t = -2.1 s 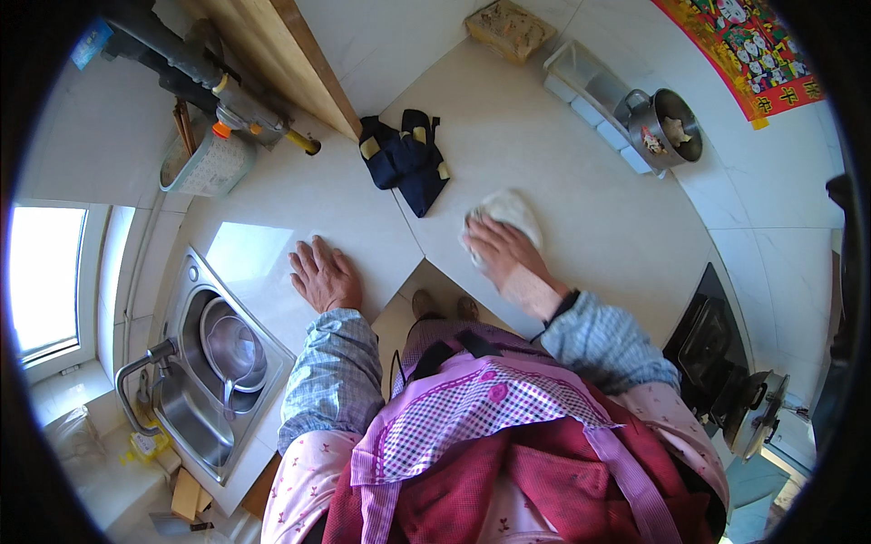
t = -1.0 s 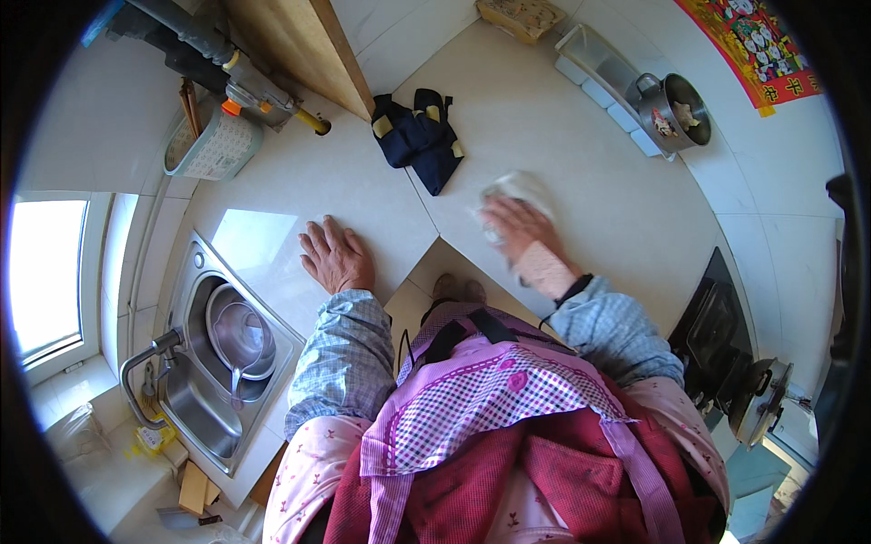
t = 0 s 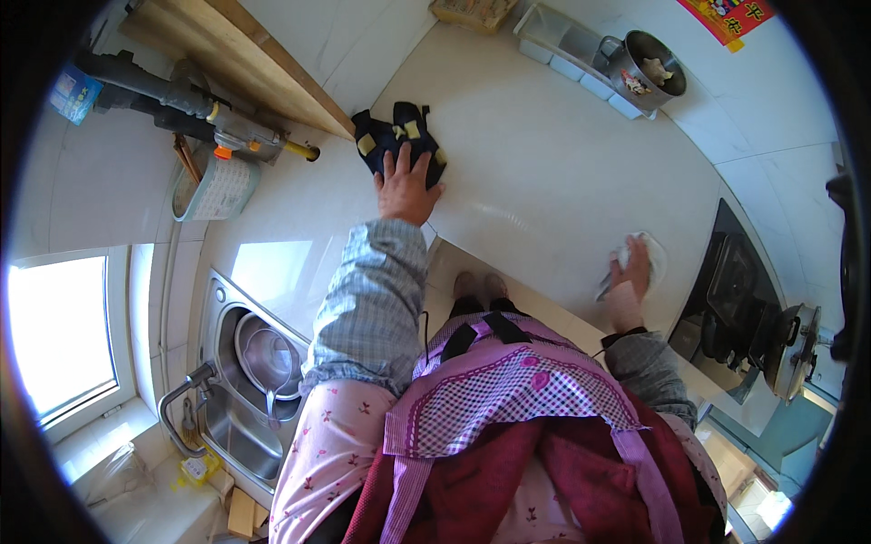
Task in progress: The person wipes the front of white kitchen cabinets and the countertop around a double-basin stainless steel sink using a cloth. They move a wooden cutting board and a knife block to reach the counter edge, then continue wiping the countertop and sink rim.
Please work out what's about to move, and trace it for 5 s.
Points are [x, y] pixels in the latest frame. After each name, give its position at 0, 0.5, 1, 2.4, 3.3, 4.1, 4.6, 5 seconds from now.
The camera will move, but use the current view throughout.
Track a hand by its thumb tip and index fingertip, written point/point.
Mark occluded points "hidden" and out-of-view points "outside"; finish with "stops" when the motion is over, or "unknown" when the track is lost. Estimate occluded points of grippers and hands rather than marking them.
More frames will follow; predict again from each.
white wiping cloth: [640, 261] [602, 223] [449, 136] [549, 98] [514, 133] [556, 225] [592, 278] [697, 291]
dark navy fabric with yellow patches: [399, 146] [355, 201] [354, 203] hidden [354, 203] [350, 197] [359, 217] [389, 203]
left hand: [437, 185]/[424, 155] [400, 219]/[370, 197] [399, 224]/[375, 205] unknown
right hand: [608, 260]/[623, 235] [569, 242]/[575, 206] [433, 165]/[418, 139] [528, 108]/[529, 87] [504, 161]/[492, 131] [541, 257]/[535, 228] [577, 301]/[573, 281] [689, 291]/[700, 275]

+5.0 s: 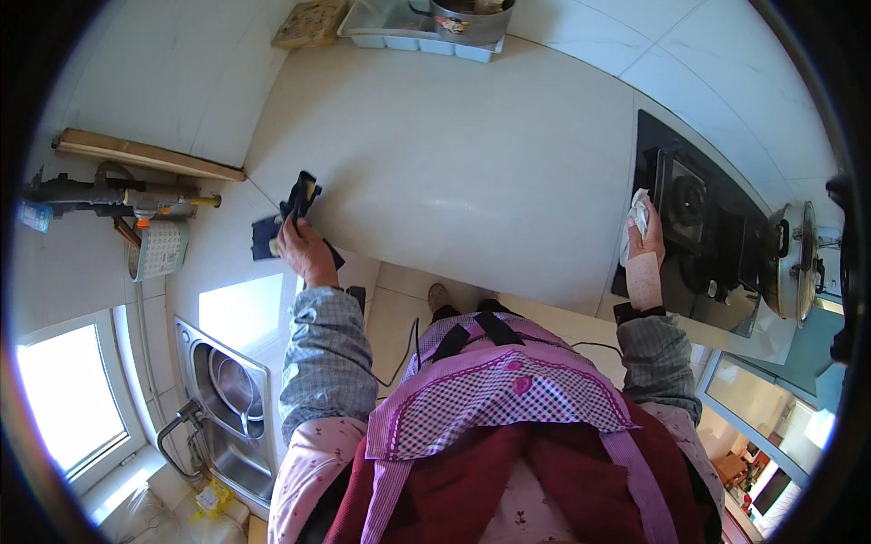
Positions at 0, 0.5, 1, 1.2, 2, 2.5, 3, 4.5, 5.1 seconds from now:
white wiping cloth: [636, 222] [608, 200] [618, 200] [614, 216] [623, 221] [614, 268] [619, 237] [624, 96] [581, 106]
dark navy fabric with yellow patches: [287, 224] [326, 192] [325, 188] [332, 189] [336, 191] [335, 194] stops
left hand: [301, 220]/[292, 215] [357, 190]/[334, 181] [357, 188]/[336, 179] [361, 195]/[343, 180] [366, 205]/[350, 189] [365, 201]/[348, 187] [370, 206]/[353, 192] [364, 219]/[346, 205] [364, 216]/[345, 202]
right hand: [625, 224]/[635, 203] [587, 235]/[596, 195] [600, 217]/[615, 188] [593, 235]/[610, 208] [603, 240]/[617, 214] [600, 290]/[605, 259] [603, 259]/[610, 227] [603, 100]/[608, 86] [578, 124]/[569, 112]

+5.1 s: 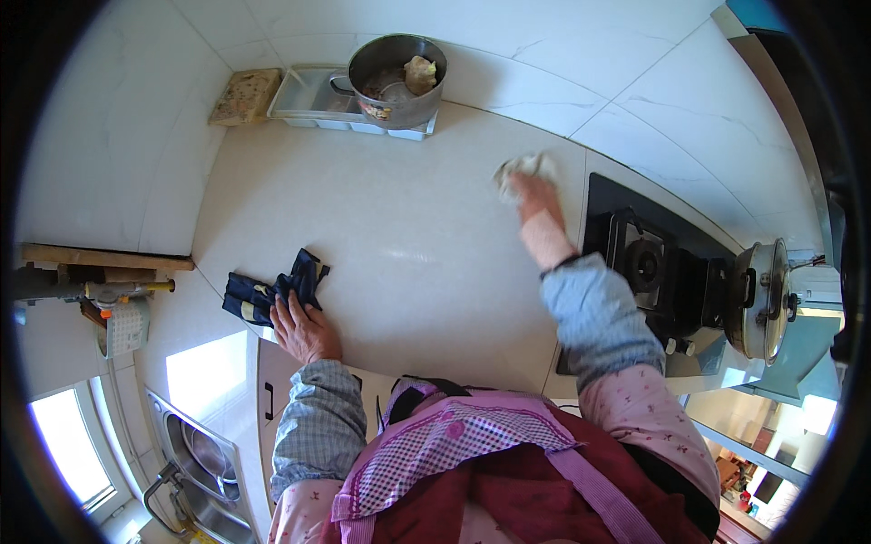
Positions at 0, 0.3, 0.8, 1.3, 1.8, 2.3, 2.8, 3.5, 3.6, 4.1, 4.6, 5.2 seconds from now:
white wiping cloth: [527, 175] [495, 273] [496, 235] [485, 126] [425, 257] [376, 187] [547, 186] [528, 251] [517, 249] [444, 205] [519, 191] [415, 216]
right hand: [523, 196]/[513, 183] [507, 289]/[492, 266] [506, 256]/[487, 230] [492, 144]/[484, 118] [442, 266]/[418, 251] [390, 205]/[366, 194] [541, 203]/[540, 176] [522, 270]/[520, 246] [513, 276]/[510, 249] [464, 230]/[446, 205] [517, 213]/[509, 188] [433, 238]/[411, 220]

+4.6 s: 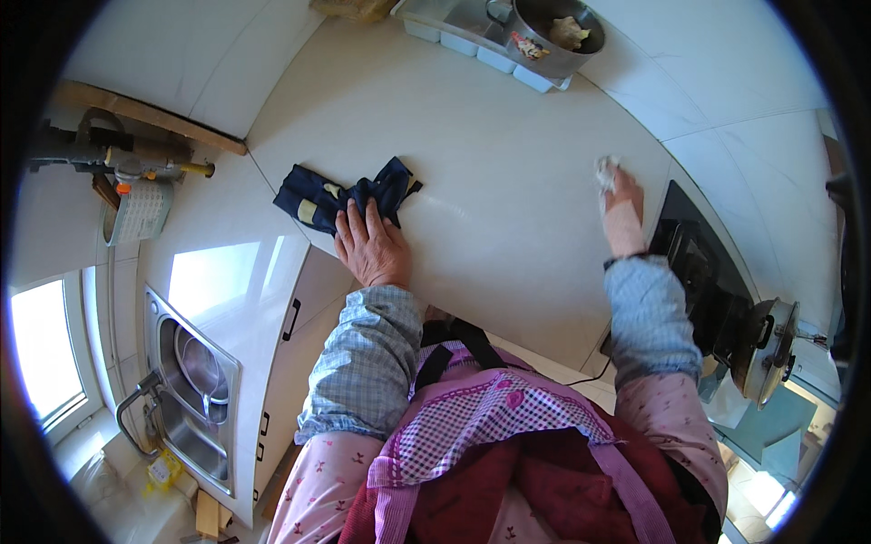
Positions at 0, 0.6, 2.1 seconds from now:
white wiping cloth: [607, 173] [515, 162] [504, 162]
right hand: [599, 192]/[599, 167] [526, 188]/[511, 164] [515, 177]/[501, 155]

